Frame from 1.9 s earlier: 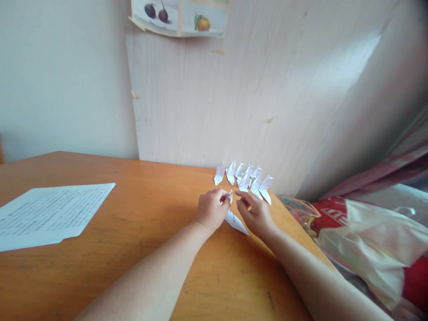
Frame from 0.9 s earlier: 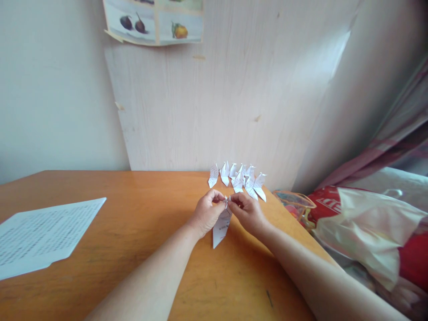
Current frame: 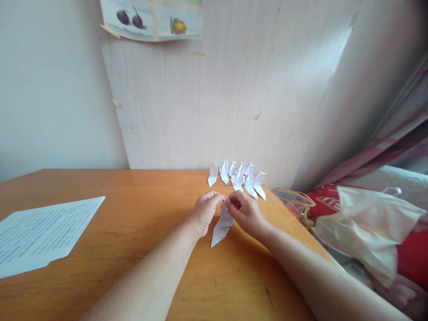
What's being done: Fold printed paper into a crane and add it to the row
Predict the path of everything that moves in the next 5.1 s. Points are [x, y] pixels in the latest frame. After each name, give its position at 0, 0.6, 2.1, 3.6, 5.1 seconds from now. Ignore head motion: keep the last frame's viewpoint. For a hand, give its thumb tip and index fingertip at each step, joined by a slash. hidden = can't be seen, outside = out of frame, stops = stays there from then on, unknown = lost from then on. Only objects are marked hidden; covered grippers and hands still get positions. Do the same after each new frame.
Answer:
white paper crane: [223, 223] [222, 223] [225, 220] [225, 220] [227, 183]
left hand: [224, 197]/[226, 202] [223, 201]/[224, 204] [224, 209]/[222, 208] [218, 206]/[220, 199] [224, 182]/[223, 181]
right hand: [228, 205]/[229, 205] [228, 205]/[229, 205] [243, 193]/[243, 187] [251, 190]/[250, 187] [259, 193]/[257, 192]

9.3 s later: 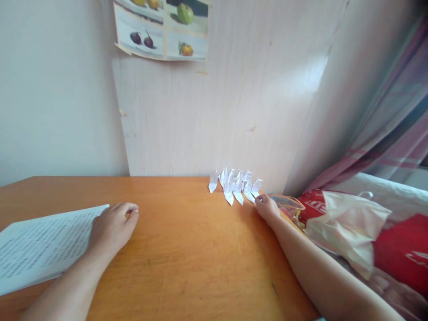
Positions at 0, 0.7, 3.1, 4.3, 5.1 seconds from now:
printed paper sheet: [41, 245] [41, 245] [41, 245] [41, 245] [14, 257]
left hand: [136, 210]/[136, 211] [137, 210]/[137, 212] [141, 214]/[144, 217] [136, 216]/[140, 216] [88, 222]/[85, 217]
right hand: [258, 200]/[256, 201] [257, 201]/[256, 202] [228, 190]/[225, 181] [223, 224]/[218, 220] [221, 224]/[216, 222]

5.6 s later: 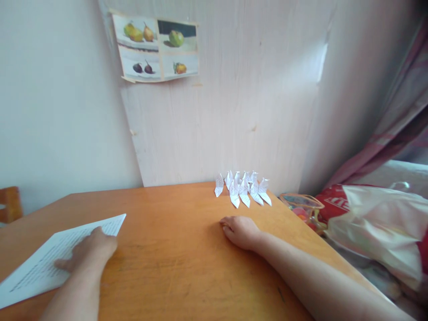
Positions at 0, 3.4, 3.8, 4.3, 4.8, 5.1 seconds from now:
printed paper sheet: [62, 256] [76, 245] [83, 243] [111, 236] [149, 233] [162, 236]
left hand: [110, 237]/[101, 233] [114, 229]/[109, 228] [119, 223]/[117, 221] [143, 219]/[145, 214] [169, 226]/[173, 221] [179, 232]/[182, 226]

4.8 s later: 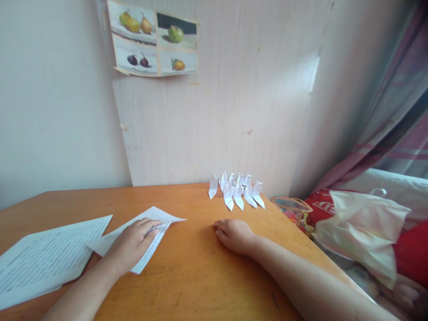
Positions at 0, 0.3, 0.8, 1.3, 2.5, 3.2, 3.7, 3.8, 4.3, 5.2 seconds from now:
printed paper sheet: [137, 237] [151, 241] [153, 241] [160, 249] [162, 252] [162, 246] [165, 246] [166, 246] [174, 244] [180, 247]
left hand: [159, 229]/[164, 224] [170, 236]/[174, 230] [156, 237]/[158, 231] [163, 243]/[168, 236] [166, 240]/[164, 231] [165, 238]/[161, 230] [166, 239]/[160, 234] [166, 239]/[160, 235] [166, 240]/[164, 241] [173, 246]/[171, 243]

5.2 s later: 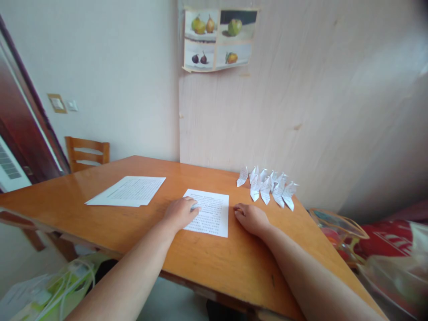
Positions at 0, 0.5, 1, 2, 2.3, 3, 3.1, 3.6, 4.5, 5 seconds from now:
printed paper sheet: [205, 211] [205, 211] [204, 211] [201, 212] [204, 205] [211, 194] [212, 194] [212, 194] [213, 197] [213, 199]
left hand: [200, 208]/[198, 206] [200, 208]/[198, 205] [199, 208]/[199, 204] [182, 186]/[185, 192] [175, 183]/[184, 189] [187, 192]/[186, 195] [187, 193]/[185, 196] [187, 191]/[187, 196] [188, 195]/[186, 195] [189, 196]/[184, 185]
right hand: [238, 212]/[235, 210] [230, 212]/[227, 208] [217, 229]/[217, 213] [223, 220]/[218, 216] [227, 212]/[228, 223] [243, 193]/[230, 206] [245, 192]/[230, 202] [236, 199]/[234, 207] [236, 199]/[238, 209] [237, 201]/[237, 209]

